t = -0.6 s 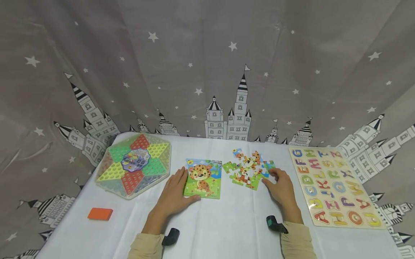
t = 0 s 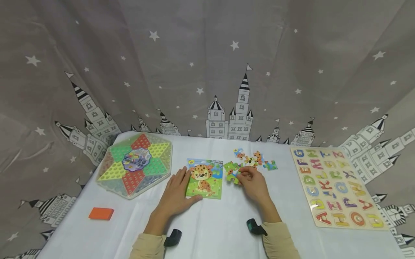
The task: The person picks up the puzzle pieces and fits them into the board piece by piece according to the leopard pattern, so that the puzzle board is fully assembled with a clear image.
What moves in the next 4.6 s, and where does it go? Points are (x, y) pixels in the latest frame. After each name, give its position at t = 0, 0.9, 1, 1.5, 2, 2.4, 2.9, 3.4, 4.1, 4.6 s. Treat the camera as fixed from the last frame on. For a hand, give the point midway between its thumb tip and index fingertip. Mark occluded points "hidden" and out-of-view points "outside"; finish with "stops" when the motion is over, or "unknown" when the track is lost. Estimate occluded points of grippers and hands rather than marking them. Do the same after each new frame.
blue and green puzzle piece: (235, 173) (218, 175) stops
blue corner puzzle piece: (270, 165) (270, 165) (270, 165) (270, 165) (270, 165) (267, 165) (271, 165) (224, 165) (215, 164) (216, 165)
right hand: (230, 173) (207, 177) (208, 176) (208, 176) (212, 172) (253, 160) (264, 163) (219, 159) (207, 163) (206, 165)

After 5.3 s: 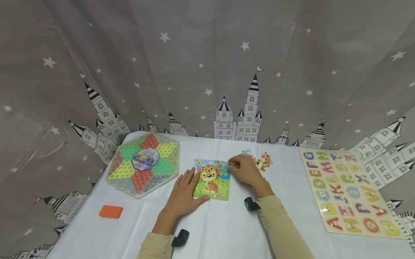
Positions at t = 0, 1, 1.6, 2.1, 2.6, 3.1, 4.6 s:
orange leopard forehead puzzle piece: (265, 158) (265, 158) (264, 158) (264, 158) (258, 153) (215, 166) (212, 167)
right hand: (221, 164) (260, 158) (259, 158) (258, 159) (254, 152) (210, 161) (207, 164)

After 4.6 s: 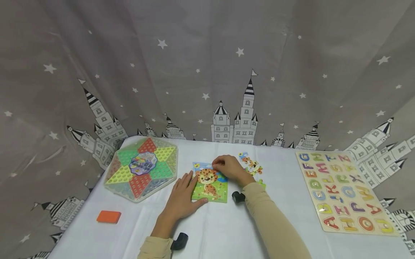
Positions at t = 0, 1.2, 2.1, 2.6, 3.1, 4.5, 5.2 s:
leopard face puzzle piece: (254, 166) (254, 166) (238, 165) (209, 176) (208, 179) stops
right hand: (205, 167) (249, 162) (226, 167) (204, 175) (203, 178) (237, 154) (233, 154)

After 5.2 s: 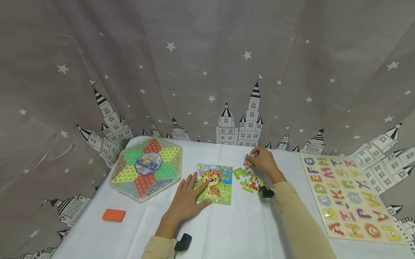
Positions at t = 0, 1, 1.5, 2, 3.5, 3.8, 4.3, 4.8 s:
sky and leopard ear puzzle piece: (248, 161) (202, 169) stops
leopard cheek puzzle piece: (254, 178) (254, 178) (254, 178) (254, 178) (201, 179) stops
right hand: (237, 156) (197, 169) (196, 168) (246, 171) (192, 175) stops

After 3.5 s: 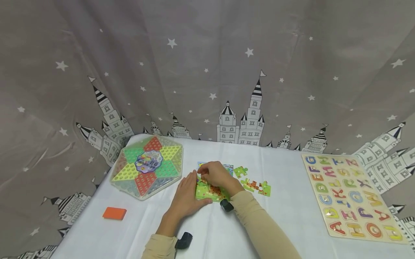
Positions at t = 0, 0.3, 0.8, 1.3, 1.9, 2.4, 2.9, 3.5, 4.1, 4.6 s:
green grass corner puzzle piece: (241, 171) (241, 171) (241, 171) (241, 171) (241, 171) (241, 171) (242, 171) (240, 170) (220, 178) (201, 191)
right hand: (192, 174) (192, 174) (193, 175) (194, 175) (199, 181) (235, 169) (233, 171) (233, 170) (213, 170) (192, 183)

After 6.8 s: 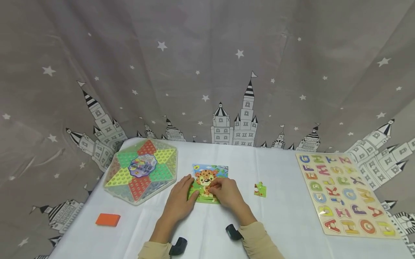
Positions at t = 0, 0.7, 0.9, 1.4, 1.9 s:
green leopard tail puzzle piece: (260, 190) (260, 190) (261, 190) (262, 189) (232, 193)
right hand: (202, 188) (209, 186) (235, 179) (251, 188) (226, 184)

